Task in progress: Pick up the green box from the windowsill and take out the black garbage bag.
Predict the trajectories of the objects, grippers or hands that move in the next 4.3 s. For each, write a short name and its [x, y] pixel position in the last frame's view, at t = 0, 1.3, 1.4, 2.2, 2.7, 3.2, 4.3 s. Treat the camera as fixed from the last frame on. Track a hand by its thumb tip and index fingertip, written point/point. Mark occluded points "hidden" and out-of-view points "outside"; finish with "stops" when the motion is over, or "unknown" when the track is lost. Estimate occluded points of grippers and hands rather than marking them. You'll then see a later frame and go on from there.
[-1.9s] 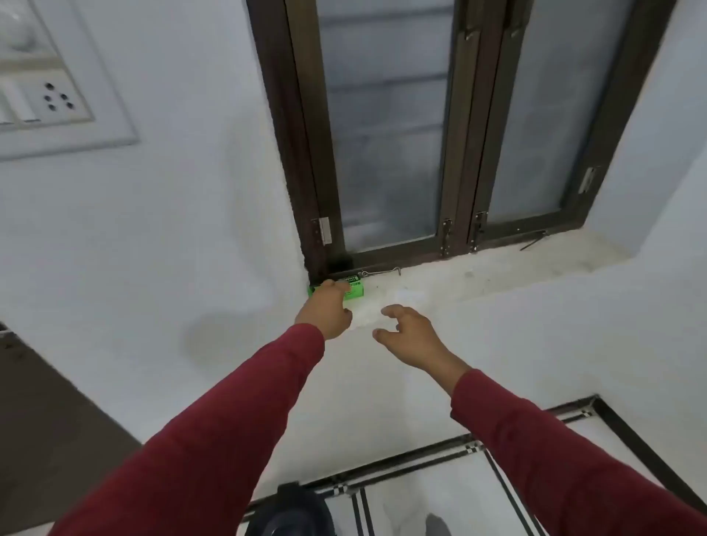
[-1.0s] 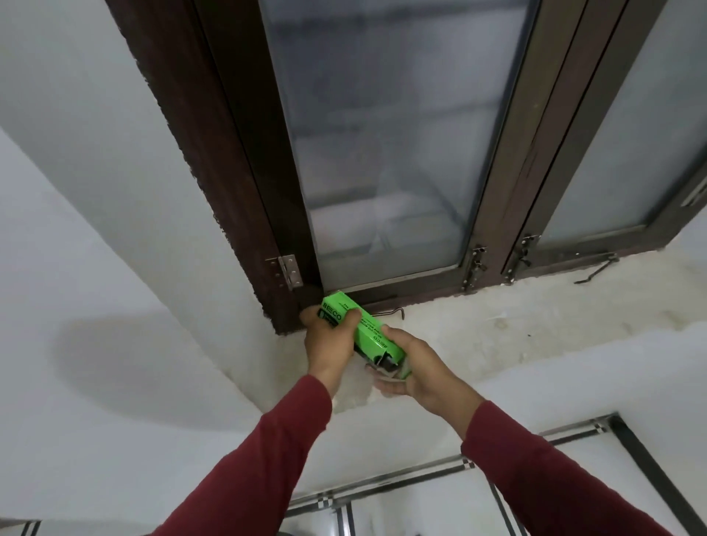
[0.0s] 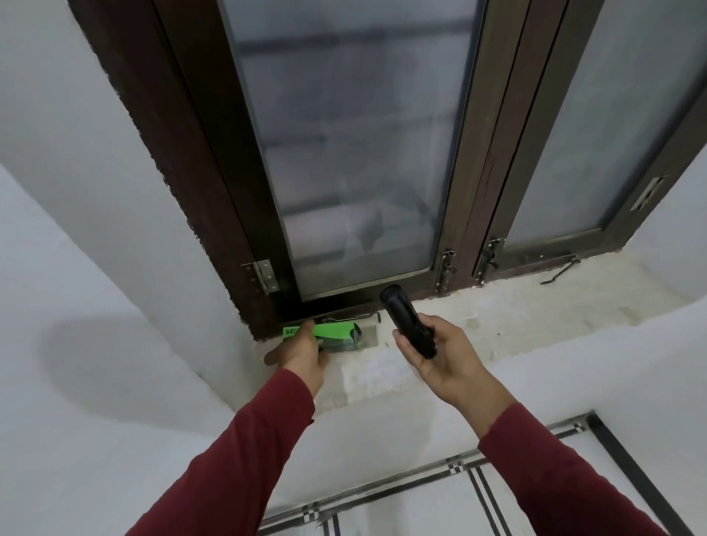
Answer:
green cardboard box: [321, 337] [286, 341] stops
roll of black garbage bags: [408, 320] [331, 346] [332, 345] [327, 345] [325, 346] [326, 343] [336, 350]
single black garbage bag: hidden [372, 337] [372, 337] [372, 338] [377, 339] [387, 341] [395, 344]
left hand: [310, 318]/[296, 339] [349, 329]/[354, 328] [348, 330]/[355, 327] [338, 337]/[346, 328] [337, 335]/[341, 328] [340, 327]/[347, 329] [342, 332]/[353, 326]
right hand: [414, 317]/[402, 322] [380, 304]/[372, 317] [360, 326]/[371, 313] [396, 330]/[372, 312] [390, 325]/[395, 313] [381, 323]/[397, 329] [390, 329]/[375, 319]

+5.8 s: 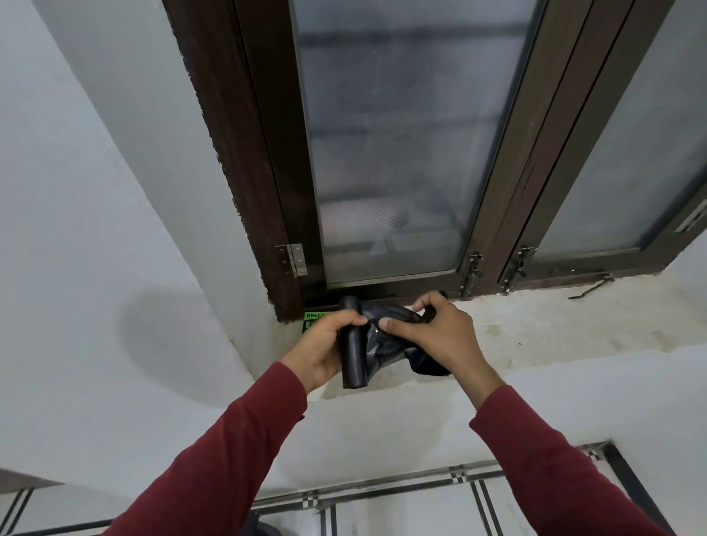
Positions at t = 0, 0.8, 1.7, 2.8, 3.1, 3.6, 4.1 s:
single black garbage bag: [411, 340] [407, 348] [407, 353] [409, 358] [410, 366] [427, 375] [421, 367]
left hand: [366, 324]/[373, 320] [378, 321]/[375, 318] [373, 322]/[373, 314] [381, 329]/[380, 326] [374, 306]/[370, 309] [375, 352]/[368, 317] [379, 341]/[366, 309]
right hand: [383, 319]/[412, 315] [386, 329]/[388, 323] [379, 323]/[380, 320] [394, 338]/[403, 336] [378, 344]/[381, 337] [390, 354]/[387, 341] [398, 341]/[400, 339]

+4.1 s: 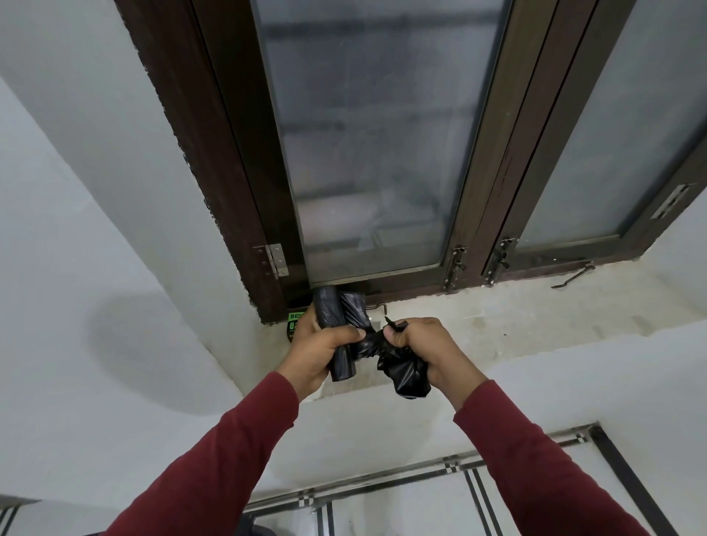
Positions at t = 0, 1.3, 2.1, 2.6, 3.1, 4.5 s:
roll of black garbage bags: [334, 334] [337, 330] [341, 326] [360, 322] [368, 308] [375, 292]
single black garbage bag: [404, 365] [394, 341] [424, 337] [466, 316] stops
left hand: [363, 340]/[349, 308] [366, 333]/[351, 309] [366, 321]/[356, 306] [383, 301]/[386, 298] [381, 285]/[385, 285] [351, 275]/[350, 267]
right hand: [382, 339]/[384, 337] [404, 312]/[402, 313] [434, 325]/[431, 292] [431, 303]/[428, 289] [388, 319]/[389, 311] [403, 301]/[393, 291]

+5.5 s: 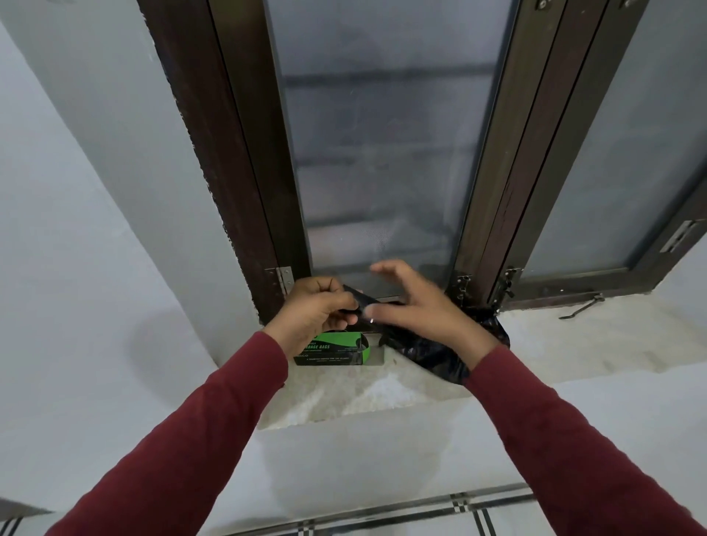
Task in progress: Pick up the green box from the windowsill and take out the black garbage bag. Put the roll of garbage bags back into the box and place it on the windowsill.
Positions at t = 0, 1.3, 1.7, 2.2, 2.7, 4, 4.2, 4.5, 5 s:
green cardboard box: [333, 349] [331, 360] [324, 364] [326, 360] [324, 357] stops
roll of black garbage bags: [367, 306] [380, 318] [350, 319] [336, 335] hidden hidden hidden hidden hidden
left hand: [354, 305]/[342, 304] [336, 322]/[342, 321] [343, 353]/[328, 316] [346, 357]/[333, 322] [324, 340]/[307, 312] [323, 358]/[308, 319] [322, 360]/[306, 318] [323, 360]/[307, 317] [319, 351]/[311, 325]
right hand: [367, 312]/[368, 274] [374, 320]/[372, 305] [355, 325]/[339, 305] [333, 337]/[327, 326] [347, 309]/[353, 289] [322, 344]/[309, 334] [325, 352]/[308, 340] [328, 350]/[308, 338] [332, 356]/[310, 331]

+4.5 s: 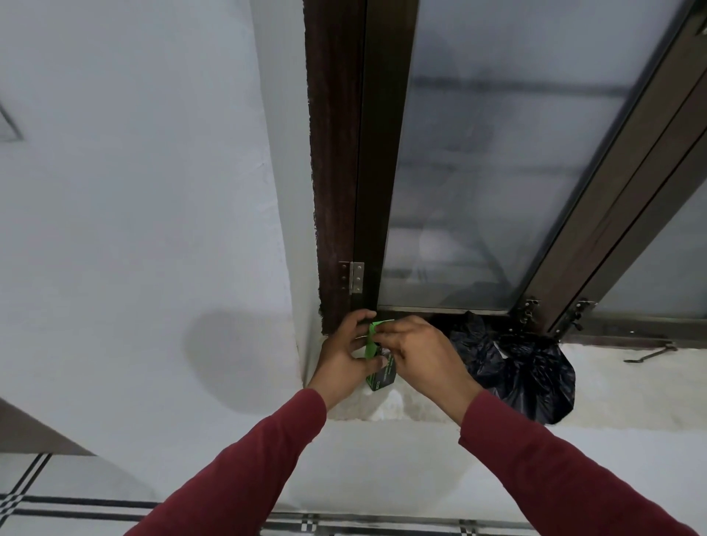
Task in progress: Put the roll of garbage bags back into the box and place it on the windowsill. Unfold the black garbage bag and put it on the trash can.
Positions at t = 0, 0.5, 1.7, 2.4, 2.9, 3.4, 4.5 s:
green cardboard box: [379, 356] [378, 355] [328, 353] [354, 362] stops
single black garbage bag: [516, 370] [516, 370] [516, 370] [561, 363] [558, 451] outside hidden
left hand: [385, 361]/[374, 315] [382, 352]/[378, 324] [386, 347]/[391, 345] [501, 333]/[493, 336] [545, 417]/[517, 393] outside unknown
right hand: [390, 351]/[372, 337] [396, 359]/[378, 330] [444, 354]/[433, 347] [500, 403]/[505, 377] [549, 377]/[531, 371] outside unknown

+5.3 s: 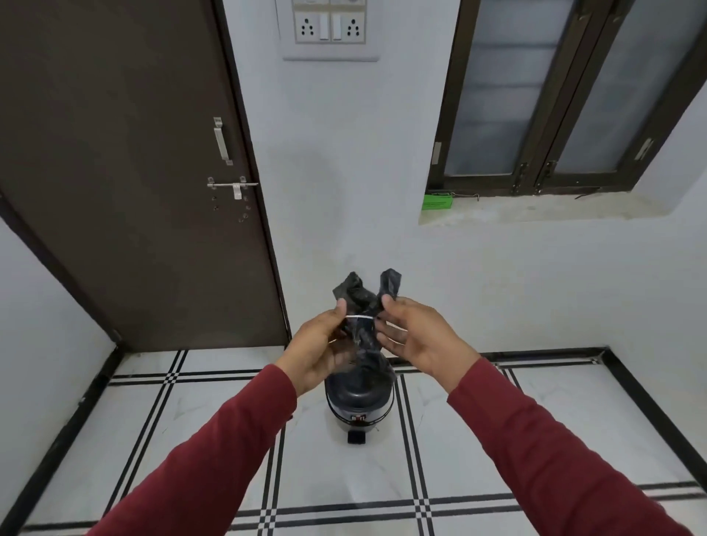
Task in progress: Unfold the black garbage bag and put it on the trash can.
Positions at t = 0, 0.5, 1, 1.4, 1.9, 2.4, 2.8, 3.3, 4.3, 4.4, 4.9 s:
single black garbage bag: [365, 315] [344, 340] [353, 335] [361, 338] [367, 403] [365, 358] [346, 369] [346, 340] [361, 354] [360, 371] [361, 361]
left hand: [349, 304]/[362, 317] [292, 325]/[301, 305] [311, 334]/[293, 275] [288, 327]/[288, 282] [302, 374]/[305, 338] [307, 382]/[302, 342] [295, 362]/[296, 334] [295, 342]/[299, 320] [323, 361]/[326, 337] [328, 376]/[329, 355] [326, 375]/[329, 349]
right hand: [380, 299]/[383, 304] [380, 315]/[381, 313] [412, 338]/[409, 312] [437, 321]/[452, 295] [432, 366]/[441, 367] [433, 367]/[427, 369] [395, 333]/[384, 324] [410, 321]/[402, 312] [397, 361]/[401, 341] [397, 376]/[399, 357] [394, 376]/[402, 349]

